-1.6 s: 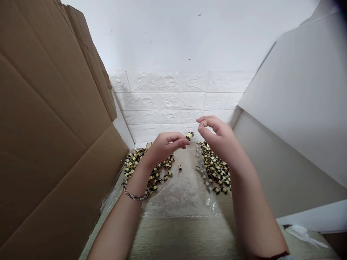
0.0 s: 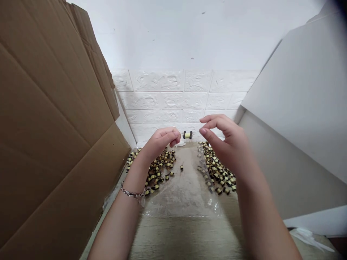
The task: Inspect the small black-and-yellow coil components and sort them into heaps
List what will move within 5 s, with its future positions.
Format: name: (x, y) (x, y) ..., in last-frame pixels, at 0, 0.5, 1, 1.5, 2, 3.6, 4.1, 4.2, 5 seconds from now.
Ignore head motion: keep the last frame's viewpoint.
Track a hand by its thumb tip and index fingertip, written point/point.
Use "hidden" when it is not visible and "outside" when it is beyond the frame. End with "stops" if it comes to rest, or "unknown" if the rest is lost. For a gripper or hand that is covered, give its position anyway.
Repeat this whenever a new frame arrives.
left hand: (180, 133)/(177, 143) (191, 138)/(187, 123) (201, 140)/(194, 127) (197, 138)/(192, 133) (192, 137)/(190, 131) (191, 139)/(190, 133) (188, 138)/(188, 129) stops
right hand: (203, 131)/(203, 134) (202, 128)/(202, 133) (199, 130)/(199, 134) (203, 127)/(202, 134) (196, 125)/(195, 128) unknown

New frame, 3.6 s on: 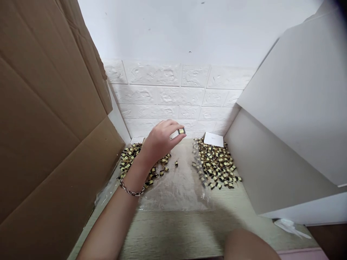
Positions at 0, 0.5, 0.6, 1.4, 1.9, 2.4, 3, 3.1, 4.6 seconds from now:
left hand: (185, 135)/(185, 129) (182, 134)/(182, 125) (181, 132)/(181, 124) (182, 131)/(182, 125) (184, 132)/(184, 126) (185, 132)/(184, 125) (185, 129)/(186, 125) (185, 128)/(186, 124) (179, 127)/(184, 132)

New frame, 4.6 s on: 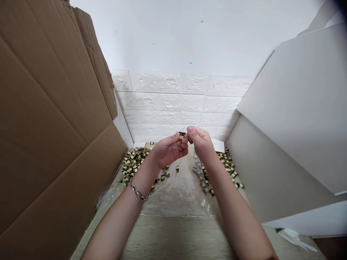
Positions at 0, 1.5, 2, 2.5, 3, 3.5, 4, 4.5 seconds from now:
left hand: (180, 133)/(185, 138) (182, 138)/(181, 138) (185, 137)/(185, 133) (187, 137)/(186, 132) (187, 136)/(186, 131) (186, 132)/(190, 133) (185, 134)/(188, 139) (176, 130)/(180, 135)
right hand: (189, 127)/(187, 140) (182, 134)/(183, 142) (189, 131)/(187, 140) (194, 128)/(187, 137) (191, 130)/(187, 138) (195, 129)/(194, 144) (193, 130)/(192, 139) (196, 128)/(197, 144)

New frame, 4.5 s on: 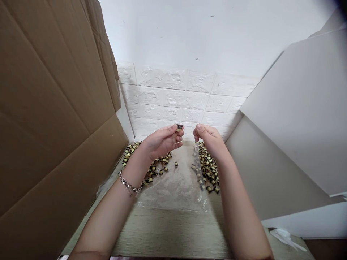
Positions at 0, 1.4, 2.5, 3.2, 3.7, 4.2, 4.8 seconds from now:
small black-and-yellow coil component: (179, 127) (178, 141) (189, 131) (190, 129) (186, 127) stops
left hand: (178, 124)/(182, 129) (180, 144)/(177, 147) (192, 134)/(192, 129) (189, 129)/(193, 133) (186, 127)/(189, 133) stops
right hand: (198, 124)/(198, 140) (180, 140)/(187, 146) (197, 127)/(198, 140) (196, 127)/(201, 140) (193, 130)/(191, 128) (193, 129)/(189, 130) (194, 131)/(189, 130)

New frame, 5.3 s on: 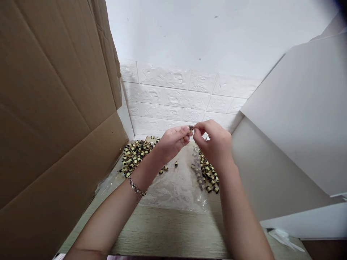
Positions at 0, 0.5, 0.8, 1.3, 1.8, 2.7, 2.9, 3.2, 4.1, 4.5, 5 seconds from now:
small black-and-yellow coil component: (191, 129) (189, 127) (186, 125) (186, 125) (189, 128) (189, 130) (189, 130) (191, 130) (195, 134) (196, 138) (196, 139)
left hand: (190, 127)/(192, 135) (187, 126)/(191, 133) (185, 125)/(188, 127) (184, 125)/(188, 127) (189, 128)/(192, 131) (194, 134)/(194, 130) (193, 133)/(192, 129) (193, 135)/(193, 129) (196, 135)/(199, 134) (198, 137)/(198, 143) (195, 138)/(197, 142)
right hand: (197, 130)/(194, 132) (197, 129)/(192, 131) (197, 127)/(197, 129) (193, 131)/(196, 125) (198, 127)/(200, 128) (197, 124)/(196, 132) (193, 126)/(194, 132) (198, 125)/(201, 137) (201, 128)/(206, 138) (200, 131)/(206, 140) (197, 132)/(199, 141)

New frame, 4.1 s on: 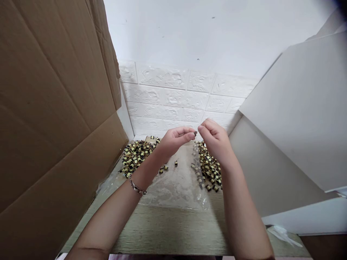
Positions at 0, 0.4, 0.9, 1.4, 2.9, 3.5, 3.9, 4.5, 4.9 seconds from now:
small black-and-yellow coil component: (195, 134) (196, 138) (195, 138) (198, 143) (186, 129) (187, 128) (188, 130) (188, 127) (188, 126)
left hand: (196, 134)/(198, 134) (197, 137)/(198, 142) (194, 138)/(196, 142) (196, 142)/(199, 147) (188, 131)/(186, 128) (188, 132)/(187, 128) (189, 133)/(188, 130) (191, 131)/(190, 127) (190, 128)/(190, 125)
right hand: (200, 127)/(205, 138) (199, 130)/(206, 140) (196, 131)/(198, 140) (197, 138)/(202, 147) (190, 134)/(193, 131) (196, 131)/(192, 133) (196, 131)/(193, 134) (198, 130)/(195, 133) (196, 129)/(193, 131)

